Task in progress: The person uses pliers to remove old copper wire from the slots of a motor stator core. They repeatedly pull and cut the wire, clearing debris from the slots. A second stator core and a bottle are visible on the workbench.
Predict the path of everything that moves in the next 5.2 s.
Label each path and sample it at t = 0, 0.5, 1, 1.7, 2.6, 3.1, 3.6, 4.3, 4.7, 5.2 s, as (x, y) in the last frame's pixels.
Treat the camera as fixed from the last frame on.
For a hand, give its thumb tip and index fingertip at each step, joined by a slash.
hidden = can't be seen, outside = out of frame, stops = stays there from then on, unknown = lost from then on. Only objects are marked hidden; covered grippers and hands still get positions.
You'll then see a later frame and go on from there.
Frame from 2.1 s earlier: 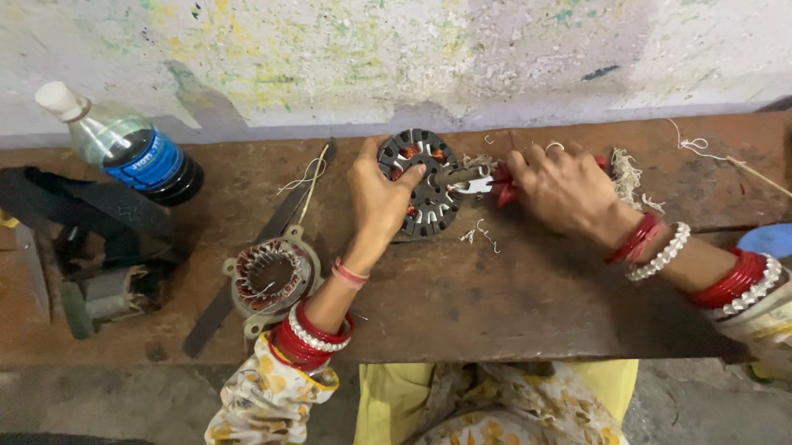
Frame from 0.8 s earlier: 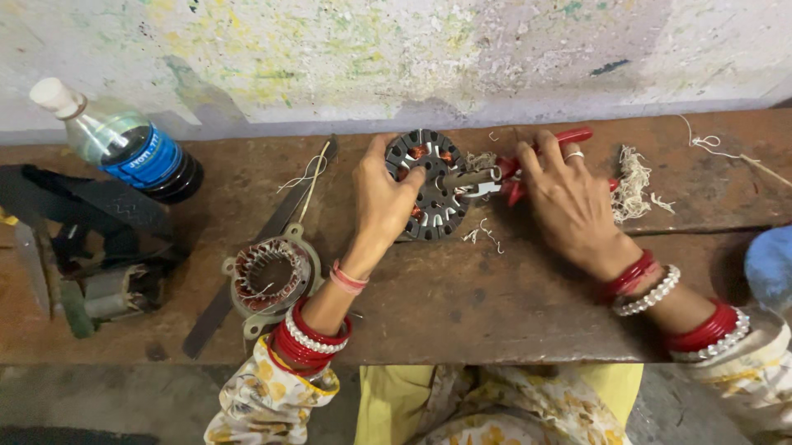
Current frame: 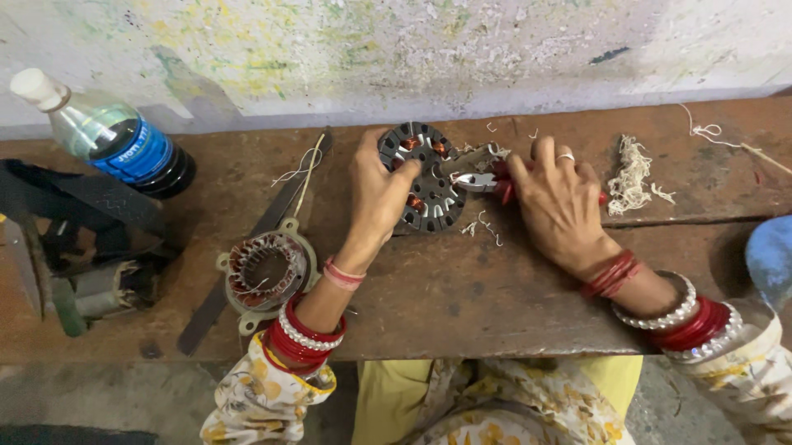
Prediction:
red-handled pliers: (507, 183) (523, 198) (562, 147) (571, 144) (553, 165) (516, 171) (515, 177) (513, 176) (517, 176) (539, 235)
right hand: (527, 178)/(522, 159) (534, 214)/(522, 150) (567, 161)/(573, 156) (529, 184)/(533, 160) (568, 186)/(562, 136) (553, 191)/(531, 138) (544, 187)/(532, 144) (540, 172)/(541, 160) (544, 171)/(540, 140) (584, 242)/(544, 196)

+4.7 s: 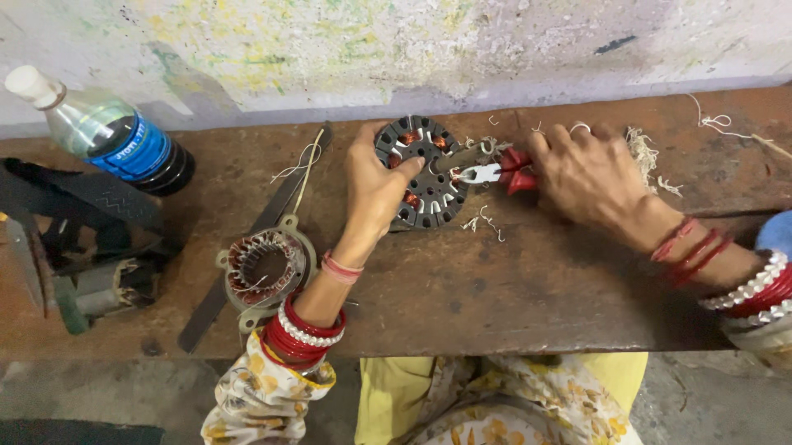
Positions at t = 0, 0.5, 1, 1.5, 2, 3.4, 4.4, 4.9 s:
red-handled pliers: (520, 171) (542, 232) (525, 207) (538, 198) stops
left hand: (420, 159)/(400, 128) (416, 146)/(399, 117) (413, 149)/(390, 121) (404, 151)/(384, 124) (409, 155)/(389, 124) (401, 165)/(388, 137) stops
right hand: (548, 164)/(544, 133) (589, 237)/(548, 190) (520, 232)/(543, 175) (448, 173)/(457, 161) (456, 175)/(457, 176) (449, 179)/(445, 151) (449, 185)/(460, 149) (491, 139)/(496, 133)

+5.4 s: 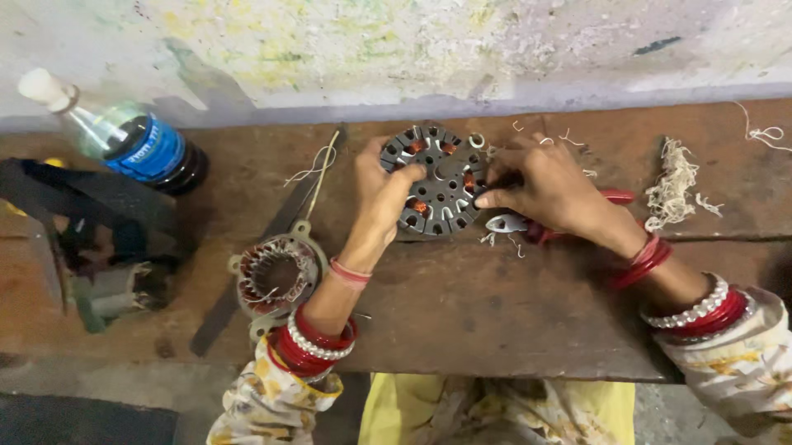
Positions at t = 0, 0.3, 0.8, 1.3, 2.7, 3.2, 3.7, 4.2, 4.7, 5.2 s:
left hand: (419, 170)/(407, 143) (420, 171)/(409, 145) (419, 175)/(413, 152) (421, 172)/(414, 149) (434, 166)/(419, 141) (425, 167)/(412, 145) (416, 149)/(414, 145) (419, 150)/(415, 141) (420, 153)/(415, 144) (425, 154)/(416, 145)
right hand: (485, 206)/(496, 179) (488, 197)/(499, 180) (494, 185)/(495, 174) (504, 163)/(511, 161) (480, 191)/(486, 173) (480, 182)/(478, 174) (458, 205)/(465, 193) (459, 207)/(467, 198) (438, 252)/(439, 251) (475, 170)/(486, 164)

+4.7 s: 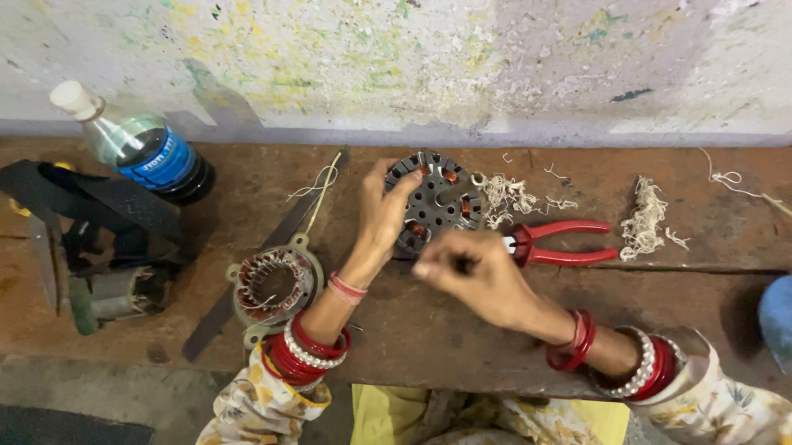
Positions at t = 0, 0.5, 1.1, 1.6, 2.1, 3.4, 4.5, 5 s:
left hand: (415, 177)/(410, 169) (420, 179)/(412, 170) (430, 182)/(422, 166) (416, 181)/(409, 169) (410, 183)/(402, 171) (411, 182)/(407, 174) (425, 166)/(433, 159) (445, 180)/(436, 169)
right hand: (428, 272)/(430, 271) (466, 196)/(477, 191) (469, 201)/(470, 200) (478, 215)/(471, 196) (463, 228)/(464, 201) (445, 244)/(464, 221) (478, 241)/(457, 197) (463, 222)/(462, 205)

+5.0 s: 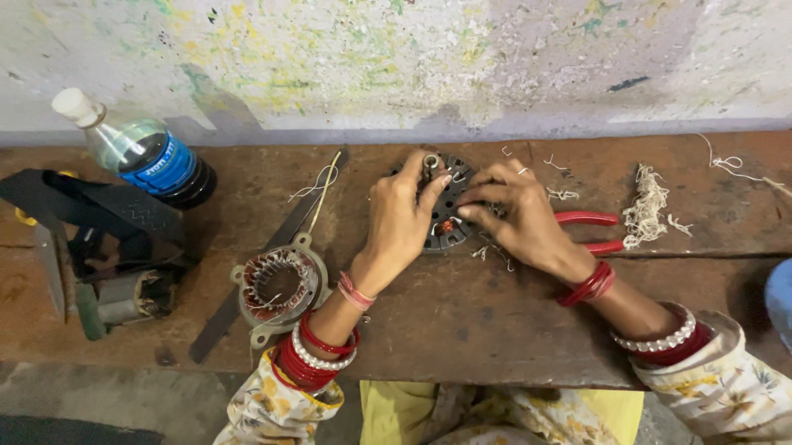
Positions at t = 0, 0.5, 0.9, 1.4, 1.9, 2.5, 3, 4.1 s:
left hand: (445, 176)/(436, 165) (430, 165)/(417, 165) (425, 165)/(416, 166) (417, 165)/(413, 169) (421, 173)/(417, 176) (432, 169)/(429, 202) (433, 172)/(425, 205) (426, 164)/(425, 151)
right hand: (464, 218)/(463, 201) (479, 204)/(482, 190) (486, 215)/(495, 211) (512, 181)/(525, 175) (510, 170)/(520, 169) (485, 212)/(481, 199) (488, 199)/(487, 191) (471, 193)/(462, 205)

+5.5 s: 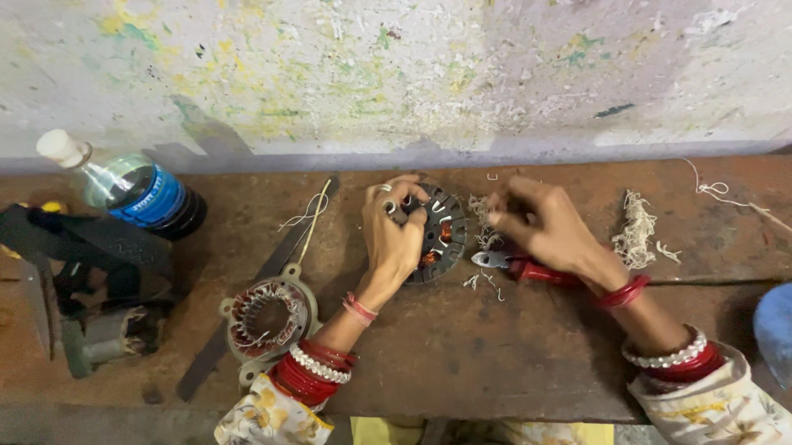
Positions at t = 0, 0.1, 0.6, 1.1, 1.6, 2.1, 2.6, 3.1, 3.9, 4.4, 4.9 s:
right hand: (492, 218)/(496, 206) (485, 232)/(484, 207) (470, 229)/(464, 226) (483, 220)/(474, 237) (490, 224)/(502, 213) (457, 213)/(481, 217) (470, 219)/(486, 224) (490, 225)/(489, 202) (476, 217)/(471, 211) (463, 218)/(476, 239) (485, 221)/(479, 206)

